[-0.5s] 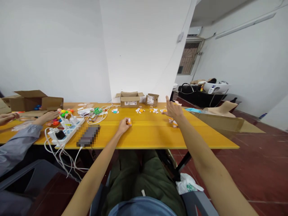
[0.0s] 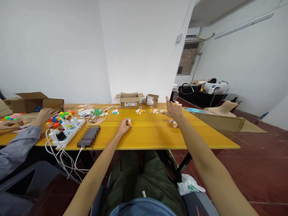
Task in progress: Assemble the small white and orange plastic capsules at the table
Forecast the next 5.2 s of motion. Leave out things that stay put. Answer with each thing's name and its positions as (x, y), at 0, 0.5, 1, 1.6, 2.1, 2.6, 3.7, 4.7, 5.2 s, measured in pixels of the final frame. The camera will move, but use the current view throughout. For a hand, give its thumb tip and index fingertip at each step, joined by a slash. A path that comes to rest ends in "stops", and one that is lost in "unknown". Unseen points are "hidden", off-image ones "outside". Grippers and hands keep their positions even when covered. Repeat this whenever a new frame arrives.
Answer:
right hand: (158, 112)/(164, 96) (159, 113)/(164, 97) (159, 113)/(163, 98) (161, 112)/(161, 102) (162, 112)/(162, 102) (162, 113)/(163, 103) (162, 112)/(163, 104) (142, 125)/(143, 128) (129, 122)/(132, 122)

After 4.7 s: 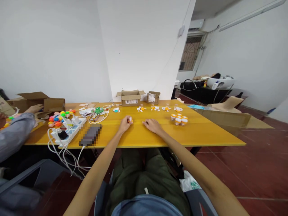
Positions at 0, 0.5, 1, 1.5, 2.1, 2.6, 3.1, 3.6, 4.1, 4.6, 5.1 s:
white and orange capsule: (130, 120) (129, 118) (131, 119) (131, 120) (132, 120) (132, 120) (133, 120) (131, 120) (144, 120) (157, 120) (170, 120)
right hand: (143, 122)/(144, 125) (130, 120)/(133, 120) (130, 120)/(133, 119) (130, 120)/(133, 119) (131, 119)/(133, 120) (131, 118)/(133, 122) (132, 117)/(133, 122) (129, 117)/(131, 121) (159, 118)/(160, 116) (157, 118)/(158, 114) (139, 122)/(144, 115)

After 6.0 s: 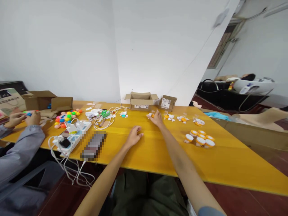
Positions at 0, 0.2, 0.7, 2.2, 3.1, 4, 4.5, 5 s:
orange plastic capsule part: (154, 117) (154, 117) (154, 117) (154, 117) (154, 117) (154, 117) (154, 117) (145, 132)
round white capsule part: (148, 116) (148, 116) (149, 115) (139, 130) (138, 129) (140, 130) stops
left hand: (142, 134)/(142, 129) (142, 128)/(142, 123) (148, 116)/(150, 113) (138, 128)/(141, 125) (134, 130)/(141, 126) (137, 128)/(142, 126) (138, 128)/(142, 126) (140, 129)/(143, 128)
right hand: (145, 116)/(153, 110) (147, 112)/(152, 109) (146, 113)/(147, 114) (137, 122)/(138, 124) (145, 124)/(146, 122) (149, 126)/(148, 120) (149, 125)/(147, 122) (144, 130)/(143, 130)

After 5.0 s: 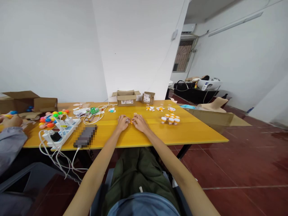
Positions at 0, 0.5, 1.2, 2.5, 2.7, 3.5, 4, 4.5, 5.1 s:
orange plastic capsule part: (132, 122) (133, 124) (140, 120) hidden hidden hidden hidden hidden hidden
right hand: (131, 122)/(130, 122) (131, 126)/(131, 124) (138, 122)/(137, 121) (132, 120)/(129, 120) stops

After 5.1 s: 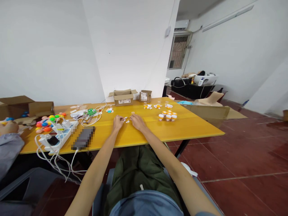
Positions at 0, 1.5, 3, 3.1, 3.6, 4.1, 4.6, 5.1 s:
round white capsule part: (122, 119) hidden hidden hidden hidden (125, 118) (127, 120) (127, 121)
left hand: (123, 119)/(125, 119) (123, 117)/(124, 120) (125, 117)/(124, 116) (124, 116)/(123, 116) (125, 116)/(124, 116) (127, 116)/(127, 116) (129, 120)/(127, 120) (130, 122)/(127, 124)
right hand: (132, 119)/(128, 120) (123, 123)/(121, 121) (129, 119)/(129, 120) (127, 121)/(128, 122) (126, 124)/(126, 124) (130, 121)/(129, 123) (131, 119)/(130, 120) (133, 117)/(131, 118)

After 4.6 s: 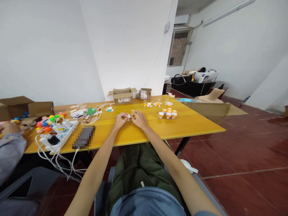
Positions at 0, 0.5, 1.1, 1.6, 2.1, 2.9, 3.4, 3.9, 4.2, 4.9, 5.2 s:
right hand: (131, 117)/(130, 119) (133, 115)/(131, 117) (132, 117)/(130, 118) (129, 119)/(128, 121) (129, 120)/(128, 121) (127, 123)/(127, 121) (127, 121)/(128, 120) (132, 119)/(130, 119) stops

